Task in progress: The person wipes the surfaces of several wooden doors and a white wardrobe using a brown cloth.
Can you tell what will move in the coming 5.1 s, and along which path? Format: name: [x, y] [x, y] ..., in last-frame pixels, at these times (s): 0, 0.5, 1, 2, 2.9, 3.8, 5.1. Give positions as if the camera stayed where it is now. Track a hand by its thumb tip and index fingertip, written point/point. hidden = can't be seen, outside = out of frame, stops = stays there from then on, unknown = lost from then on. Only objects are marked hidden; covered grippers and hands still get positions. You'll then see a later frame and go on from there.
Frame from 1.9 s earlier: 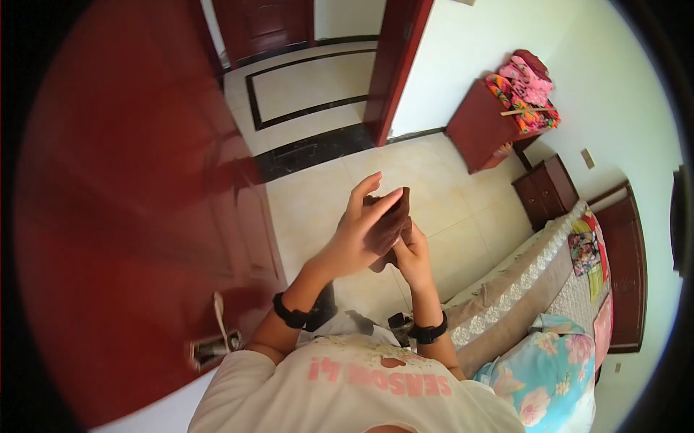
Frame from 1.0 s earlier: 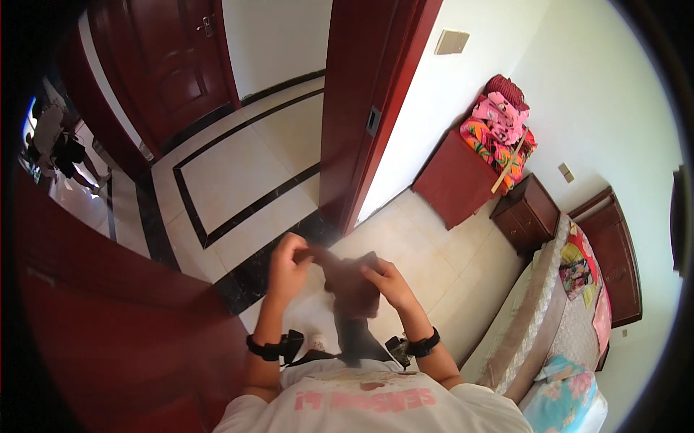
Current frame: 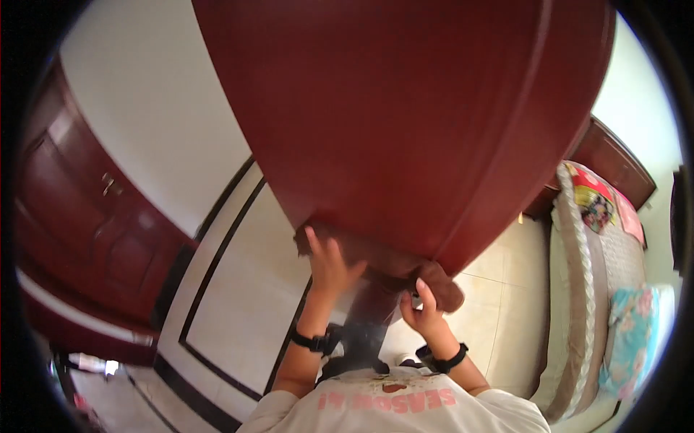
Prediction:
brown cloth: [377, 260] [363, 223] [361, 151] [386, 188] [345, 219] [348, 207] [413, 259]
left hand: [363, 259]/[324, 235] [359, 225]/[289, 196] [363, 165]/[286, 99] [375, 196]/[367, 154] [335, 221]/[294, 187] [320, 223]/[308, 193] [390, 256]/[404, 245]
right hand: [409, 291]/[419, 280] [379, 252]/[409, 229] [373, 193]/[474, 148] [381, 208]/[383, 170] [320, 237]/[318, 202] [346, 251]/[345, 214] [430, 276]/[465, 261]

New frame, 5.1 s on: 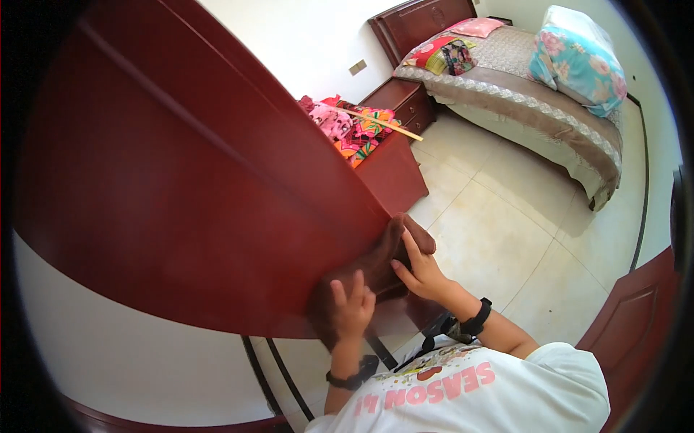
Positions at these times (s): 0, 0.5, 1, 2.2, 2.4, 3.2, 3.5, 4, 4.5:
brown cloth: [372, 271] [359, 296] [334, 309] [339, 328] [281, 310] [258, 290] [311, 309] [195, 278] [200, 268]
left hand: [361, 287]/[354, 272] [342, 318]/[321, 315] [310, 327]/[269, 341] [324, 326]/[318, 317] [274, 349]/[226, 329] [245, 302]/[198, 291] [293, 313]/[251, 317] [223, 307]/[179, 315] [243, 311]/[203, 316]
right hand: [396, 264]/[399, 228] [387, 292]/[376, 273] [366, 312]/[347, 301] [367, 324]/[346, 324] [387, 290]/[372, 263] [333, 271]/[317, 224] [337, 302]/[327, 262] [221, 300]/[173, 271] [225, 308]/[165, 283]

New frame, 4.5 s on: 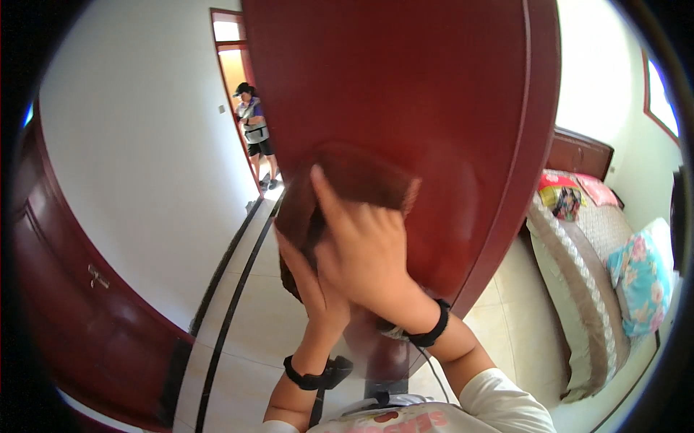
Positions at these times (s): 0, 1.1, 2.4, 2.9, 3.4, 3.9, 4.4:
brown cloth: [345, 193] [335, 294] [408, 304] [361, 327] [314, 306] [289, 234] [306, 196]
left hand: [339, 253]/[289, 226] [354, 302]/[321, 283] [369, 304]/[363, 277] [349, 333]/[354, 329] [294, 302]/[299, 283] [275, 219]/[275, 209] [288, 188]/[294, 179]
right hand: [337, 239]/[320, 176] [324, 309]/[319, 280] [436, 317]/[450, 301] [382, 347]/[399, 335] [320, 334]/[322, 329] [320, 252]/[321, 247] [339, 198]/[341, 201]

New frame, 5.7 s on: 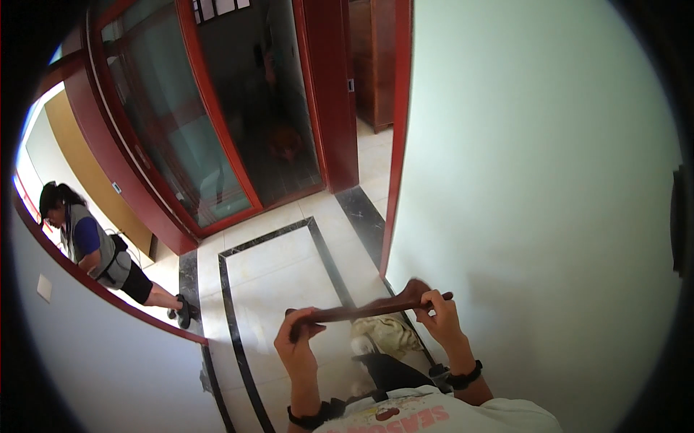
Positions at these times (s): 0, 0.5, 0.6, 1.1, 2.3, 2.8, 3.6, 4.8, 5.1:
brown cloth: [367, 310] [311, 214] [303, 184] [330, 155] [318, 75] [319, 66] [316, 71] [328, 68] [328, 76]
left hand: [307, 324]/[310, 311] [280, 205]/[287, 194] [277, 189]/[283, 178] [306, 141]/[310, 140] [298, 76]/[298, 72] [316, 66]/[299, 61] [310, 76]/[304, 74] [329, 66]/[323, 58] [324, 78]/[319, 68]
right hand: [414, 308]/[421, 302] [343, 215]/[347, 214] [339, 198]/[344, 195] [362, 155]/[366, 154] [343, 75]/[341, 74] [323, 75]/[325, 64] [309, 73]/[305, 69] [335, 77]/[343, 68] [332, 84]/[334, 75]

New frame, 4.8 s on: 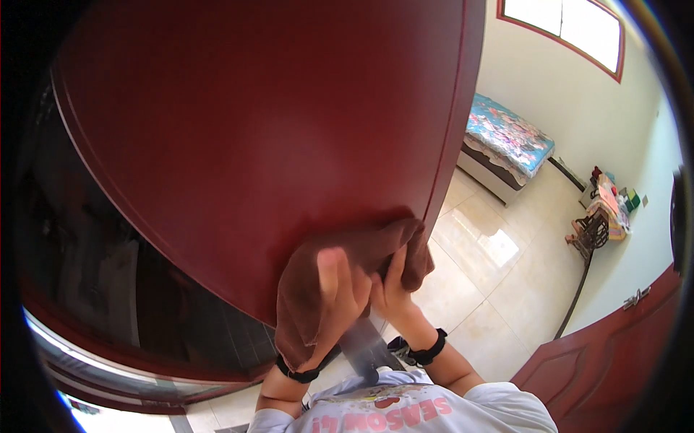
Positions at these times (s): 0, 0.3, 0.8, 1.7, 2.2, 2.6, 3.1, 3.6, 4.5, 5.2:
brown cloth: [349, 260] [350, 284] [320, 235] [342, 280] [357, 281] [348, 239] [357, 241] [359, 244] [356, 245] [353, 274]
left hand: [359, 273]/[331, 247] [338, 301]/[317, 284] [304, 275]/[229, 277] [313, 320]/[287, 304] [337, 305]/[316, 282] [302, 282]/[249, 253] [319, 288]/[288, 267] [318, 298]/[284, 277] [319, 301]/[289, 278] [323, 299]/[293, 274]
right hand: [372, 272]/[397, 235] [362, 295]/[367, 265] [339, 253]/[331, 212] [351, 294]/[348, 264] [371, 288]/[373, 259] [365, 275]/[352, 241] [374, 274]/[382, 224] [377, 274]/[387, 218] [385, 271]/[388, 217] [380, 285]/[387, 244]

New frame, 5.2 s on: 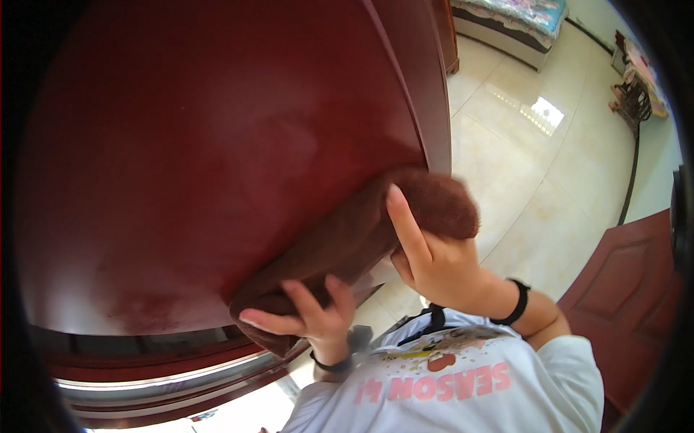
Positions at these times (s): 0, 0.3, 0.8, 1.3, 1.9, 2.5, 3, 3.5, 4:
brown cloth: [352, 240] [336, 199] [451, 223] [361, 227] [306, 265] [339, 256] [332, 301] [316, 350] [293, 373]
left hand: [330, 277]/[275, 271] [353, 234]/[313, 218] [345, 228]/[321, 211] [340, 258]/[331, 231] [306, 283]/[277, 251] [317, 292]/[259, 287] [330, 320]/[311, 318] [331, 366]/[310, 375] [281, 380]/[284, 390]
right hand: [399, 236]/[383, 189] [381, 228]/[358, 170] [397, 235]/[398, 184] [422, 206]/[433, 155] [295, 301]/[262, 289] [350, 262]/[327, 247] [348, 298]/[337, 291] [318, 323]/[304, 316] [295, 356]/[298, 349]

